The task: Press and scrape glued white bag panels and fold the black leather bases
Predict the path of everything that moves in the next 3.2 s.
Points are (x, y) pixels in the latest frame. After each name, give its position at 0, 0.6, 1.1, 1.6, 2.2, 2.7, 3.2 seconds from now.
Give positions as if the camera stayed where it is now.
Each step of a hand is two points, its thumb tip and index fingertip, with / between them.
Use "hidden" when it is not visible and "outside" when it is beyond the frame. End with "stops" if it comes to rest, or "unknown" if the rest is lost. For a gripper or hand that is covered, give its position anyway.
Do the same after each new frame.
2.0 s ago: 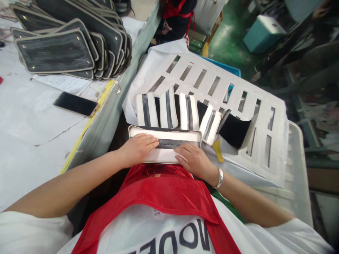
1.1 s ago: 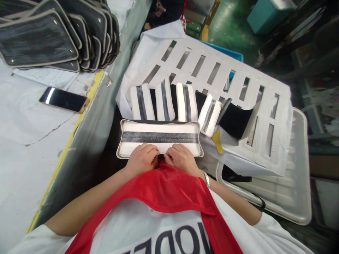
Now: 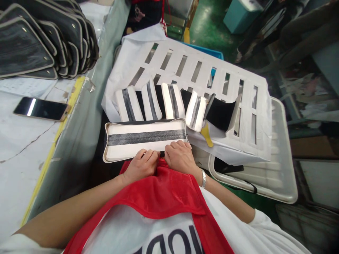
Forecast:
left hand: (156, 158)/(157, 156) (163, 157)/(166, 154) (170, 159)/(174, 152) (123, 162)/(122, 156) (114, 155)/(117, 156) stops
right hand: (165, 151)/(168, 154) (180, 150)/(180, 154) (184, 150)/(186, 151) (167, 149)/(166, 144) (135, 153)/(136, 155) (133, 166)/(123, 157) (170, 159)/(160, 150)

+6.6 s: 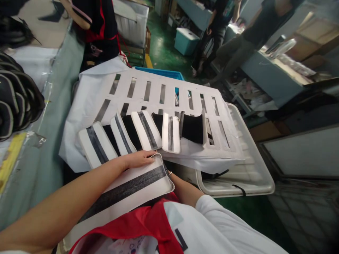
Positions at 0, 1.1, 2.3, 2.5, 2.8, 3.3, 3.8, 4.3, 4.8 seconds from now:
yellow plastic scraper: hidden hidden (167, 149) (168, 150) (169, 150) (168, 148) (169, 150) (172, 159) (169, 162)

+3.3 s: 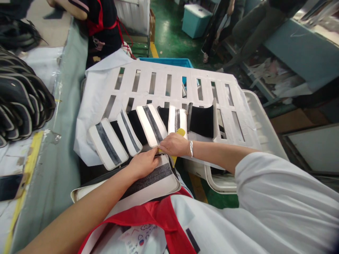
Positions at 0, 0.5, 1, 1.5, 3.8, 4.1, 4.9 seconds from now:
black bag with white striped base panel: (126, 186) (126, 186) (124, 186) (124, 192) (126, 189) (124, 197) (126, 194)
yellow plastic scraper: (174, 144) (175, 146) (177, 155) (175, 158) (167, 148) (201, 186) (191, 192)
left hand: (157, 158)/(158, 152) (158, 159)/(158, 150) (158, 158)/(160, 150) (157, 152)/(160, 155) (155, 158)/(156, 148) (177, 204)/(175, 184) (166, 197)/(171, 189)
right hand: (158, 147)/(165, 148) (159, 148)/(165, 149) (161, 151)/(166, 153) (160, 151)/(167, 155) (167, 130)/(160, 146) (193, 174)/(193, 182) (183, 190)/(179, 187)

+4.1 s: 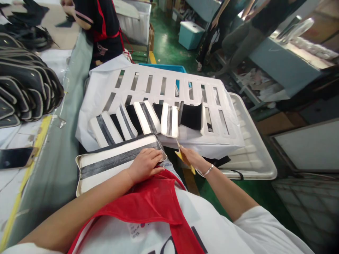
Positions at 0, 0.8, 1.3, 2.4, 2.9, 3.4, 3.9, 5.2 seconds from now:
yellow plastic scraper: (185, 158) (177, 161) (178, 161) hidden hidden hidden (175, 158) (168, 155)
left hand: (164, 168)/(164, 156) (156, 165)/(160, 160) (160, 164)/(163, 149) (161, 163)/(163, 148) (161, 162)/(163, 148) (161, 163)/(162, 149) (160, 162)/(162, 151) (156, 165)/(157, 156)
right hand: (178, 149)/(179, 157) (169, 158)/(167, 159) (175, 155)/(173, 159) unknown

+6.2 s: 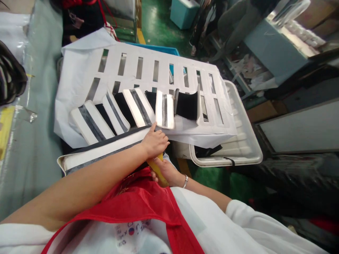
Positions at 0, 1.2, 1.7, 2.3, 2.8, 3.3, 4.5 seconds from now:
black bag with white striped base panel: (110, 155) (108, 160) (110, 159) (106, 159) (95, 160) (97, 156) (101, 152)
yellow plastic scraper: (158, 168) (176, 124) (163, 116) (118, 129) (72, 130) (47, 142) (86, 140)
left hand: (170, 143)/(164, 142) (153, 163)/(158, 153) (157, 161)/(159, 152) (37, 166)/(61, 154) (30, 167)/(66, 150) (41, 163)/(70, 166) (59, 156)/(71, 151)
right hand: (152, 156)/(150, 168) (167, 124)/(165, 127) (152, 116)/(154, 120) (110, 133)/(115, 128) (49, 139)/(71, 135) (37, 167)/(55, 154) (58, 155)/(83, 149)

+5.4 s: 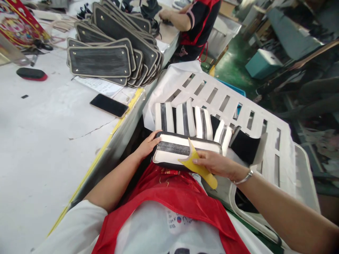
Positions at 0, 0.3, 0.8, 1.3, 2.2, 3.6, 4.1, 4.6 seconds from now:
black bag with white striped base panel: (186, 152) (190, 154) (188, 155) (189, 154) (191, 156) (197, 148) (198, 148) (198, 146)
yellow plastic scraper: (197, 164) (176, 181) (176, 159) (174, 154) (154, 179) (157, 171) (155, 172) (164, 166)
left hand: (162, 137)/(163, 131) (146, 139)/(149, 143) (152, 149)/(151, 154) (155, 154)/(150, 154) (161, 148)/(152, 151) (164, 139)/(163, 145) stops
right hand: (192, 161)/(187, 161) (169, 174)/(169, 180) (171, 157)/(171, 159) (167, 154)/(170, 155) (155, 176)/(155, 181) (160, 167)/(154, 174) (159, 167)/(150, 171) (167, 163)/(161, 172)

